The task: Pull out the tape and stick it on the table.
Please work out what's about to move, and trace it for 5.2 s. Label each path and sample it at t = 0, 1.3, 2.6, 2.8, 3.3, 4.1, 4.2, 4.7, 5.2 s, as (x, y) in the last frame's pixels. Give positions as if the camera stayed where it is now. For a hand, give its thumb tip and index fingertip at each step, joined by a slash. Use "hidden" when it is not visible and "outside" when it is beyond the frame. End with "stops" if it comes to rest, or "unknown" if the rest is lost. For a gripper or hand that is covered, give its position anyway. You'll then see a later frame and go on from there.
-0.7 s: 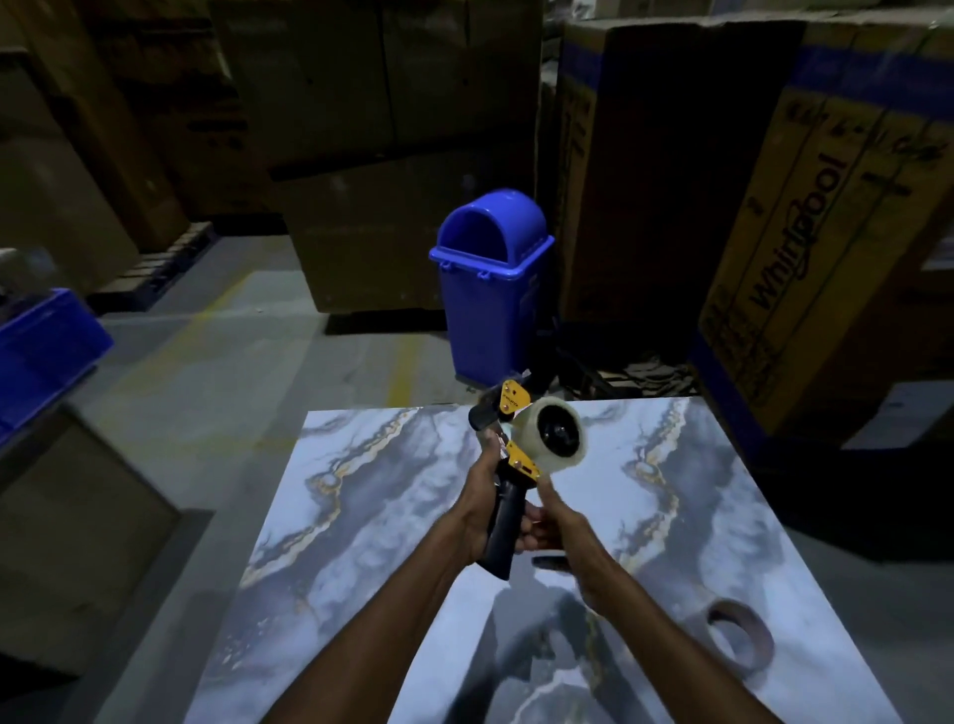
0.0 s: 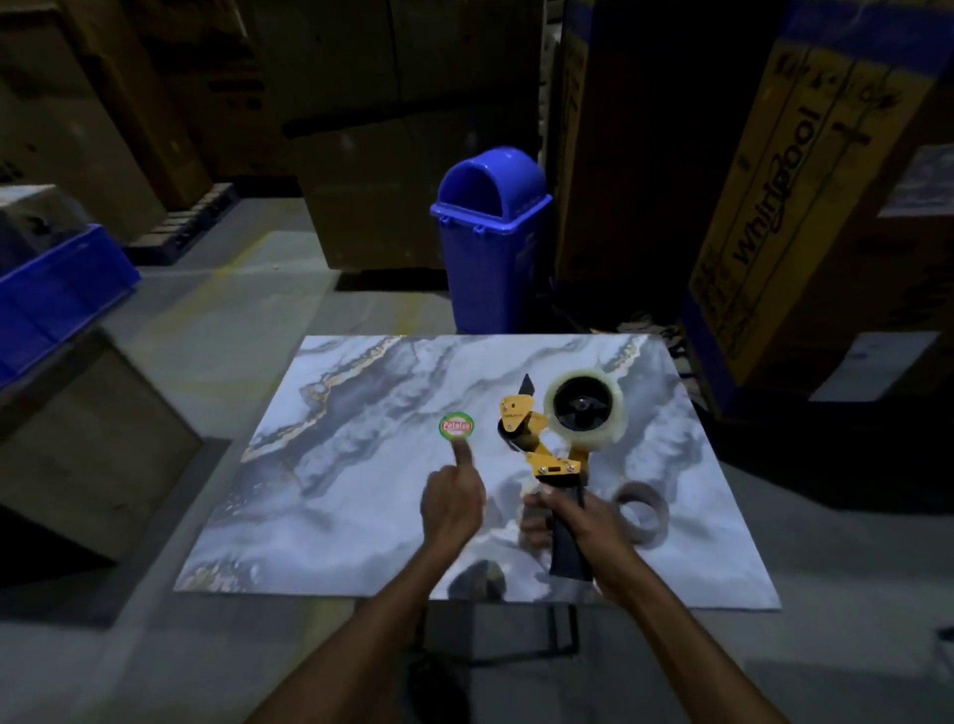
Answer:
yellow and black tape dispenser with clear tape: (559, 440) (560, 527) (570, 592) (577, 635) (550, 692) (543, 665) (541, 667) (537, 722) (540, 695)
left hand: (463, 439)/(485, 497) (496, 528)/(522, 572) (479, 521)/(483, 512) (497, 539)/(500, 522) (529, 585)/(528, 567) (514, 568)/(524, 566) (525, 567)/(525, 551) (531, 567)/(498, 554) (532, 566)/(499, 556)
right hand: (533, 491)/(528, 504) (564, 609)/(568, 612) (576, 697)/(575, 682) outside/(579, 718) outside outside outside outside outside

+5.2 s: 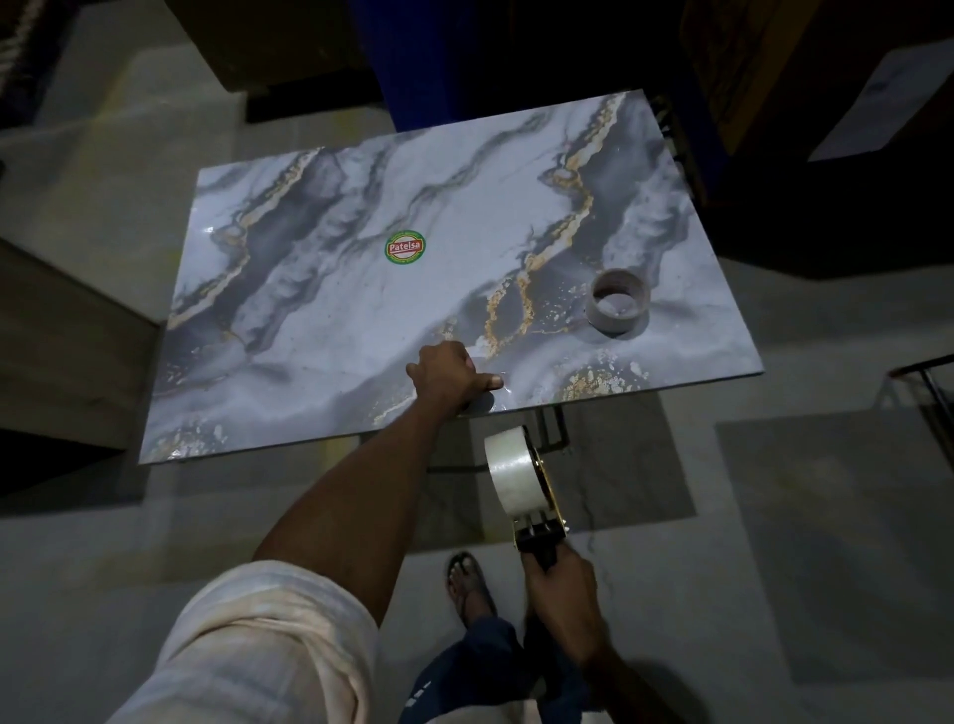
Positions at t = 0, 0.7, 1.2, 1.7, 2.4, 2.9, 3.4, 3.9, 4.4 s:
yellow and black tape dispenser with clear tape: (525, 485) (524, 453) (550, 462) (585, 470) (524, 263) (406, 183) (386, 174) (405, 223) (409, 219)
left hand: (505, 376)/(470, 373) (505, 375)/(469, 372) (502, 376)/(468, 374) (474, 365)/(454, 372) (385, 252)/(416, 283) (336, 186)/(401, 237) (317, 177)/(369, 213) (350, 237)/(359, 243) (369, 255)/(375, 257)
right hand: (523, 553)/(531, 567) (541, 509)/(543, 517) (591, 494)/(591, 491) (653, 520)/(653, 509) (526, 357)/(550, 330) (437, 280)/(445, 243) (422, 261)/(427, 228) (408, 287)/(428, 272) (405, 279)/(433, 278)

